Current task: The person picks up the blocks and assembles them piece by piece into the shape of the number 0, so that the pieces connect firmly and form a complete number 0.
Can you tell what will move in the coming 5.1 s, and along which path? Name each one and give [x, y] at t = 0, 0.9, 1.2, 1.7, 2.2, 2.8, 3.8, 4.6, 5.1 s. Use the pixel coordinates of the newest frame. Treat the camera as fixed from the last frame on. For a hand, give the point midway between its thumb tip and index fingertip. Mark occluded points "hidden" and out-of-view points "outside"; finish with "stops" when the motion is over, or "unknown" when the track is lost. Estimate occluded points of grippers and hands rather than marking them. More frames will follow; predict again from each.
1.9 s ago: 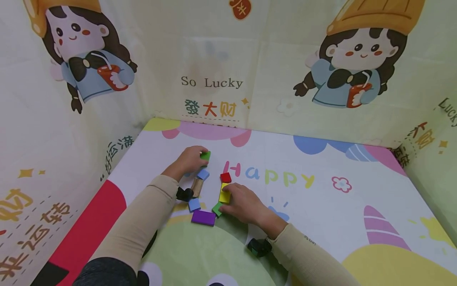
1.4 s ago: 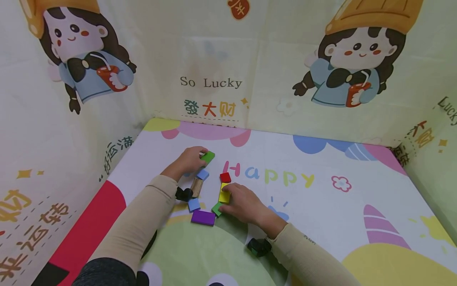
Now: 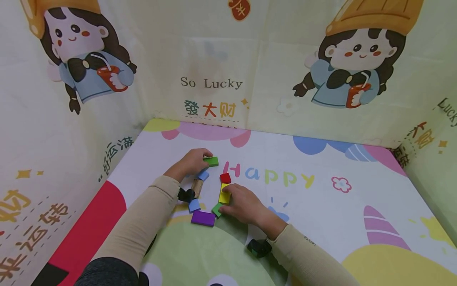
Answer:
long green rectangular block: [211, 161] [211, 162] [213, 163] [216, 164] [218, 163] [220, 166] stops
left hand: [209, 161] [211, 161] [212, 162] [216, 163] [218, 163] [219, 166] stops

